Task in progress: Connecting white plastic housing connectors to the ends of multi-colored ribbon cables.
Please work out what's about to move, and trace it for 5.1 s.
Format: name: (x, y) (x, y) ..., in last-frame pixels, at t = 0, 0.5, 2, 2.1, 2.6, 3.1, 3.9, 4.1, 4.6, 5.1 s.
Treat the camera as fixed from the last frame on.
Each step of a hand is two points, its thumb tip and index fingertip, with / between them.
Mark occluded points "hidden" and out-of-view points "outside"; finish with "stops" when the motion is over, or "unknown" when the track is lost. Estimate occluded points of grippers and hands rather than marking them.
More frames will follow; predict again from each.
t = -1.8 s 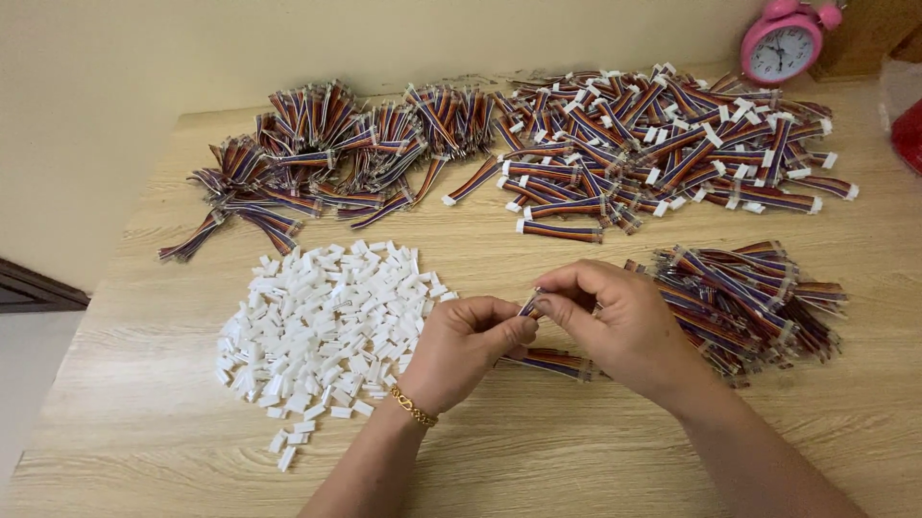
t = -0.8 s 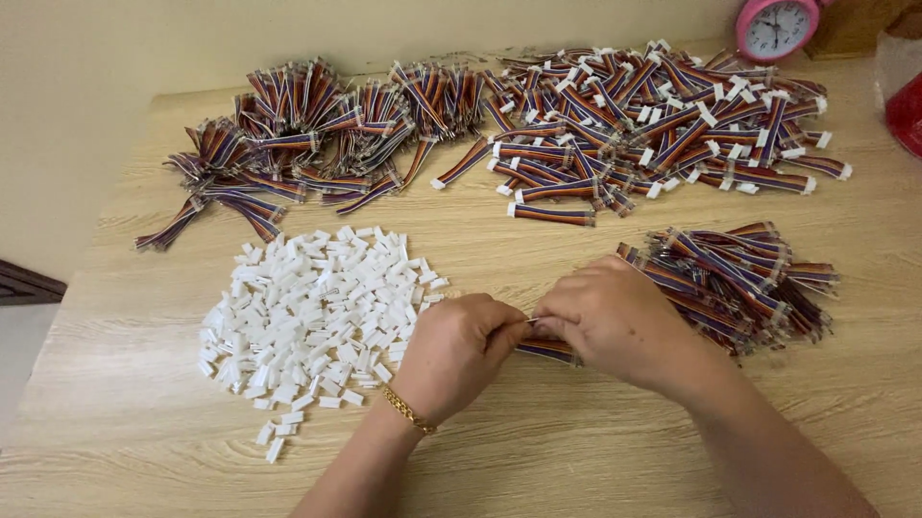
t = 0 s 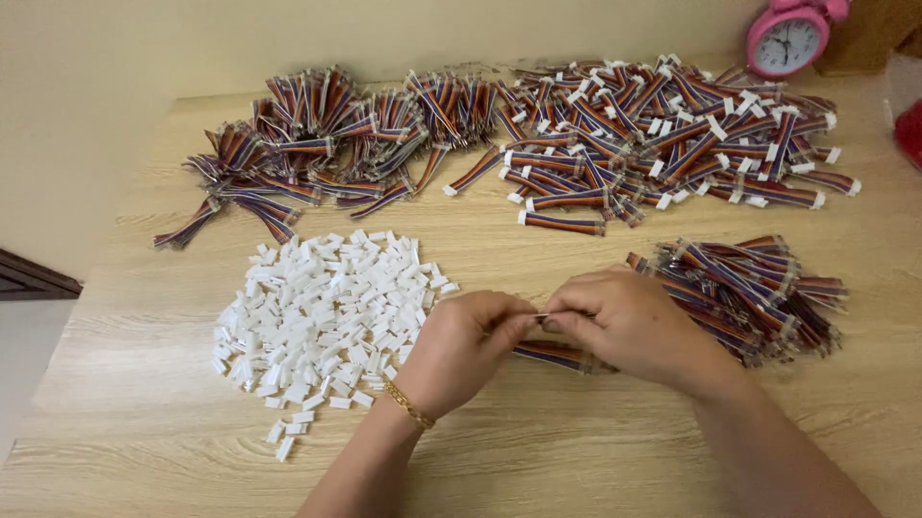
multi-colored ribbon cable: (542, 315) (528, 294) (520, 293) (520, 294) (520, 299) (520, 300) (515, 299) (517, 299) (532, 303) (520, 289)
left hand: (528, 325)/(531, 312) (522, 303)/(523, 295) (508, 300)/(512, 289) (506, 298)/(513, 293) (510, 301)/(509, 289) (513, 301)/(515, 287) (506, 303)/(512, 298) (510, 303)/(513, 295) (517, 299)/(525, 287) (506, 292)/(521, 285)
right hand: (554, 313)/(546, 329) (538, 313)/(534, 316) (526, 311)/(519, 315) (525, 312)/(517, 314) (524, 314)/(519, 320) (522, 318)/(519, 326) (521, 317)/(519, 322) (519, 317)/(514, 319) (537, 320)/(536, 327) (520, 302)/(511, 311)

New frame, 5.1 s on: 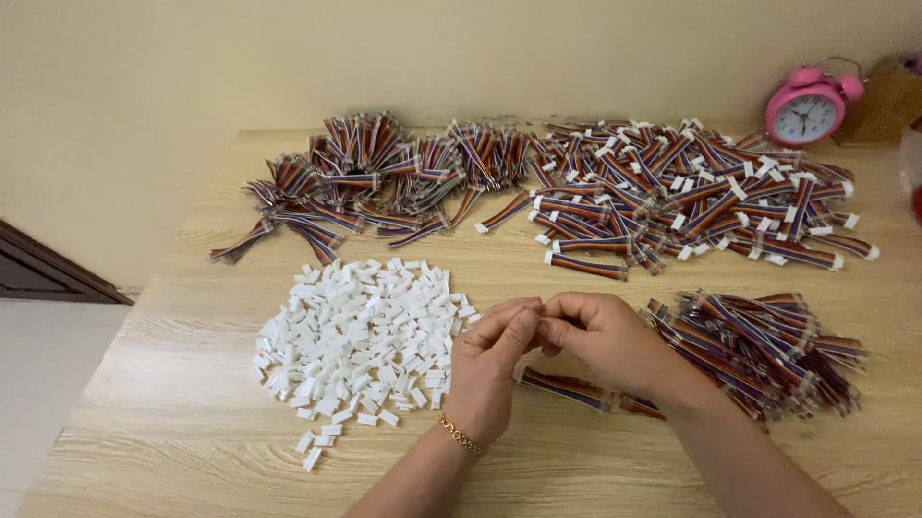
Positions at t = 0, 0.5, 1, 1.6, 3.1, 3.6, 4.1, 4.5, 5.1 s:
left hand: (528, 317)/(543, 311) (498, 301)/(530, 316) (518, 311)/(526, 311) (522, 316)/(527, 308) (506, 297)/(533, 314) (517, 307)/(530, 312) (517, 308)/(527, 318) (506, 305)/(529, 315) (519, 311)/(528, 317)

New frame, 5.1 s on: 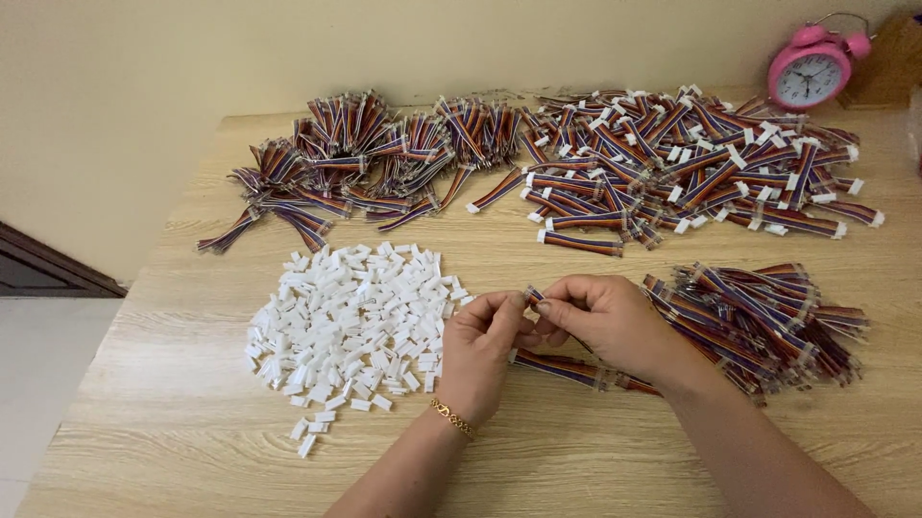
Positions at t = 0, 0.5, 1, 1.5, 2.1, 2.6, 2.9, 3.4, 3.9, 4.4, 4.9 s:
multi-colored ribbon cable: (537, 298) (533, 308) (555, 283) (545, 282) (536, 296) (532, 301) stops
left hand: (516, 297)/(525, 303) (522, 300)/(525, 293) (440, 262)/(440, 252) (479, 305)/(471, 297) (504, 295)/(507, 269) (499, 295)/(507, 275) (501, 298)/(509, 277) (504, 300)/(512, 280) stops
right hand: (546, 310)/(537, 316) (541, 319)/(529, 320) (561, 289)/(558, 307) (548, 285)/(544, 298) (545, 302)/(543, 317) (549, 306)/(547, 323) (549, 311)/(546, 322) (550, 314)/(543, 325) (551, 311)/(547, 328) stops

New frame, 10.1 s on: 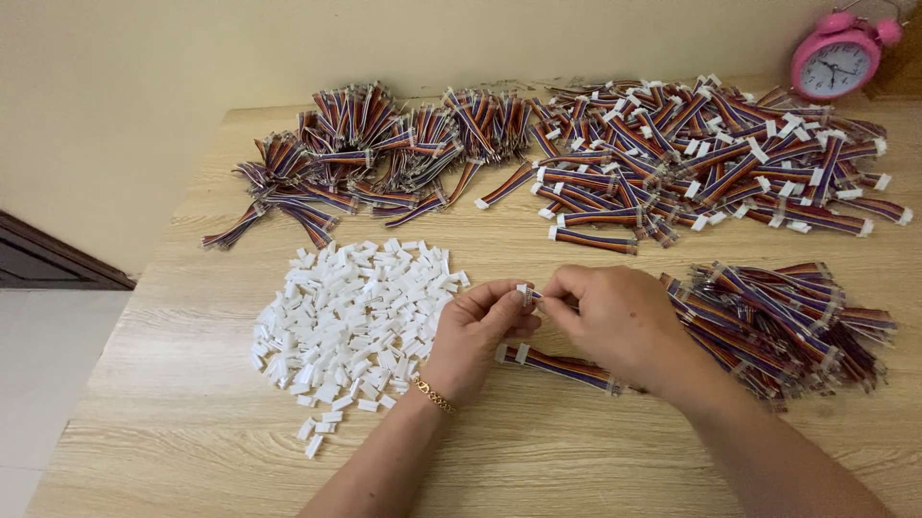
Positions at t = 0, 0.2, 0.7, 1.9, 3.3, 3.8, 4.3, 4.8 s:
right hand: (554, 305)/(554, 310) (558, 307)/(555, 310) (555, 306)/(556, 318) (560, 324)/(565, 336) (553, 321)/(555, 332) (553, 319)/(554, 334) (550, 318)/(550, 329) (552, 330)/(553, 337)

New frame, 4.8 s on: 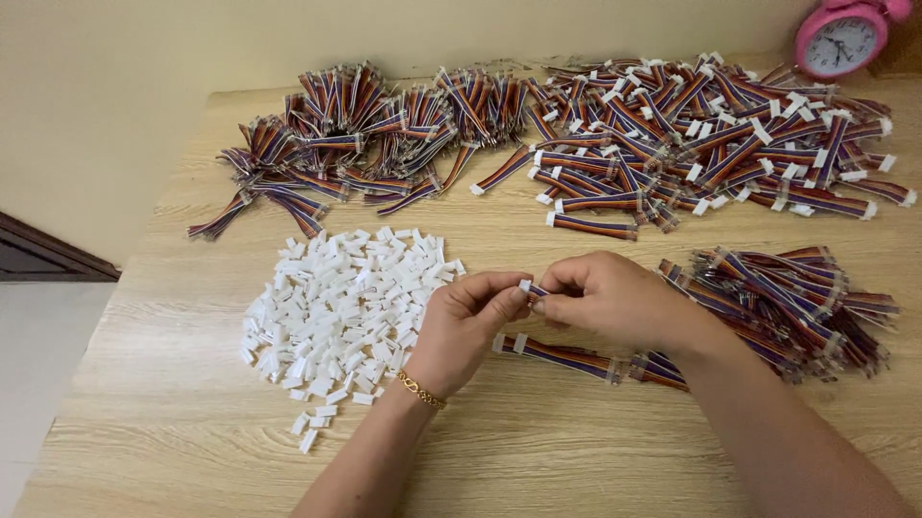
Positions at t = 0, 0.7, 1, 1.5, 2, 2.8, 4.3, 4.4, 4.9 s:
multi-colored ribbon cable: (540, 292) (538, 292) (538, 290) (540, 292) (543, 293) (532, 263) (584, 228) stops
white plastic connector housing: (524, 286) (524, 288) (525, 287) (527, 289) (530, 291) (515, 260) hidden hidden hidden
ribbon cable with white connector: (566, 360) (566, 360) (566, 360) (566, 360) (566, 360) (566, 360) (537, 209) (570, 215) (579, 201)
ribbon cable with white connector: (549, 350) (549, 350) (549, 350) (549, 350) (549, 350) (549, 350) (528, 206) (557, 207) (565, 194)
left hand: (521, 292)/(527, 277) (519, 294)/(523, 276) (522, 292)/(524, 274) (524, 293)/(528, 276) (529, 299)/(530, 282) (501, 267)/(506, 247) (528, 228)/(521, 203) (550, 236)/(545, 198) (596, 340)/(612, 312)
right hand: (544, 313)/(545, 319) (544, 310)/(551, 313) (538, 308)/(541, 321) (544, 311)/(553, 328) (550, 304)/(548, 323) (537, 270)/(533, 278) (743, 347)/(753, 316) (747, 312)/(762, 273) (767, 280)/(778, 255)

